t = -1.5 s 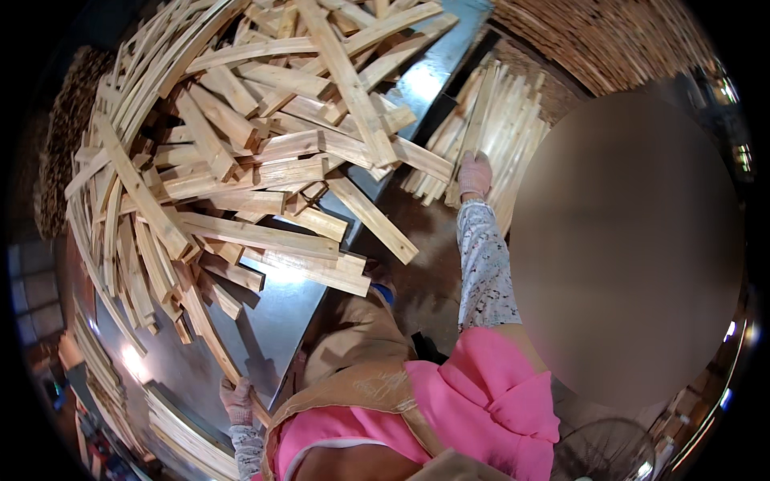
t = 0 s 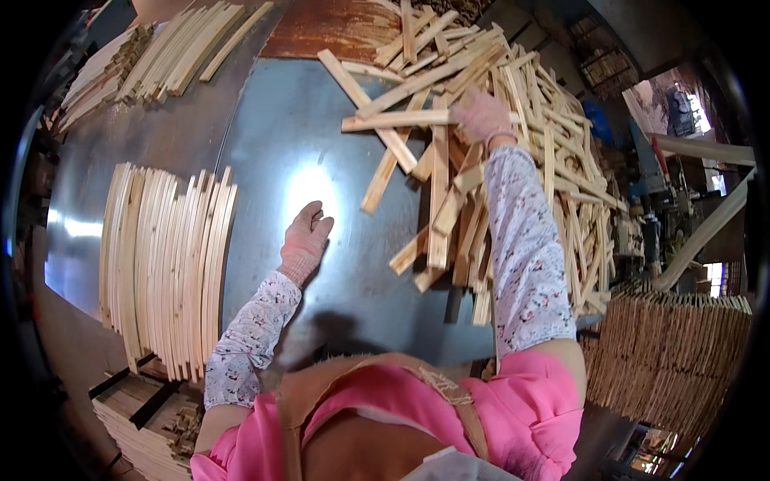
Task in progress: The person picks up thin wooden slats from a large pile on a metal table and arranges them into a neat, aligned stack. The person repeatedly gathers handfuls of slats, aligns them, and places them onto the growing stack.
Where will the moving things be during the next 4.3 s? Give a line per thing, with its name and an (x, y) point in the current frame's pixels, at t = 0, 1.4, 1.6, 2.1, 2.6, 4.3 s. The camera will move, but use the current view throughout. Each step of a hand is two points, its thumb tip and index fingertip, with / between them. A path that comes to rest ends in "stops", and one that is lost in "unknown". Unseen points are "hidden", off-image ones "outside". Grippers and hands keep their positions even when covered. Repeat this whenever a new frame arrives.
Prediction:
pair of knotty slats: (421, 118) (290, 171) (285, 186) (277, 252) (253, 244) (261, 210)
handful of wooden slats: hidden (373, 106) (355, 152) (316, 248) (243, 259) (223, 244)
left hand: (342, 217)/(329, 200) (284, 218)/(303, 230) (288, 233)/(310, 242) (291, 310)/(295, 305) (256, 296)/(271, 286) (246, 303)/(235, 279)
right hand: (471, 113)/(485, 95) (387, 144)/(403, 128) (368, 190)/(383, 179) (322, 285)/(333, 269) (271, 293)/(275, 283) (291, 230)/(296, 227)

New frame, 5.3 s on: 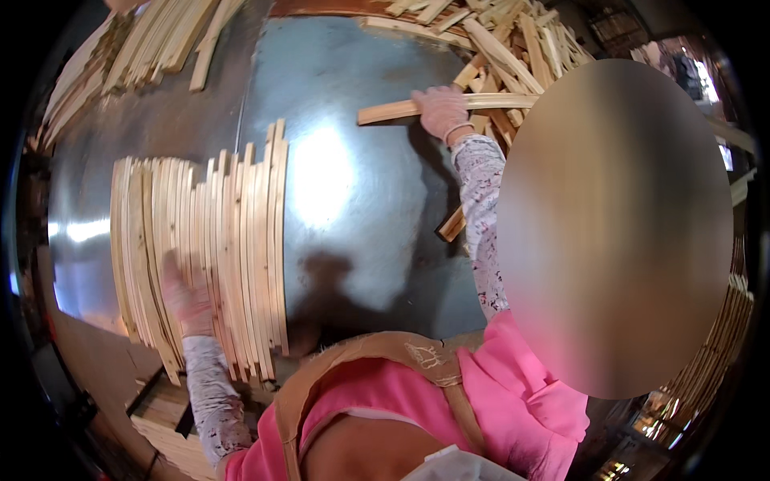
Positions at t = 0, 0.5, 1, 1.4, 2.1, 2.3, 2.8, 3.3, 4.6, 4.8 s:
thin wooden slat: (451, 105) (374, 193) (296, 214) (293, 222) (292, 231) (292, 231) hidden hidden hidden hidden
knotty wooden slat: hidden (523, 75) (418, 150) (356, 217) (326, 215) (326, 215) (326, 215) (326, 215) (326, 215) (339, 212)
pale wooden slat: hidden hidden hidden hidden (457, 153) (380, 211) (267, 230) (172, 267) (148, 307) (148, 307)
flat pine slat: hidden hidden hidden hidden (551, 117) (551, 117) (458, 118) (288, 319) (359, 349) (439, 368)
left hand: (205, 267)/(178, 249) (342, 253)/(337, 237) (293, 296)/(280, 276) (304, 304)/(288, 285) (364, 255)/(353, 233) (387, 226)/(383, 214) (278, 282)/(258, 265) (189, 307)/(173, 294) (324, 260)/(320, 237) (346, 236)/(335, 213)
right hand: (410, 110)/(410, 107) (513, 80)/(529, 79) (423, 144)/(426, 142) (335, 215)/(344, 203) (450, 185)/(454, 171) (438, 204)/(440, 191) (418, 107)/(417, 95) (336, 182)/(337, 195) (412, 296)/(412, 274) (437, 301)/(433, 281)

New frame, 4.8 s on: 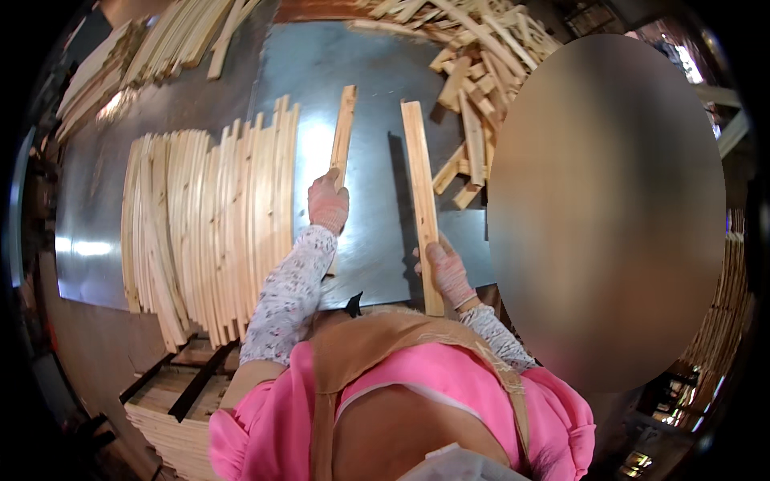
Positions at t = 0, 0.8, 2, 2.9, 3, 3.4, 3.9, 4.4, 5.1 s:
knotty wooden slat: (338, 171) (587, 304) hidden hidden hidden hidden hidden hidden hidden
flat pine slat: (423, 207) (635, 319) hidden hidden hidden hidden hidden hidden hidden
bundle of pale slats: hidden (581, 212) (555, 173) (379, 211) (372, 211) (357, 194) (331, 202) (287, 209) (287, 209)
yellowish wooden slat: hidden hidden hidden (385, 174) (378, 181) (374, 189) (351, 211) (322, 218) (152, 246)
left hand: (344, 190)/(335, 173) (566, 299)/(568, 280) (549, 212)/(536, 203) (386, 226)/(380, 216) (381, 228)/(370, 216) (353, 241)/(339, 230) (346, 253)/(330, 238) (319, 261)/(303, 239) (162, 266)/(149, 268)
right hand: (431, 244)/(426, 232) (568, 312)/(571, 311) (545, 182)/(547, 170) (385, 192)/(383, 196) (374, 193)/(376, 196) (363, 212)/(364, 209) (351, 212)/(344, 213) (332, 202)/(315, 216) (313, 222)/(307, 217)

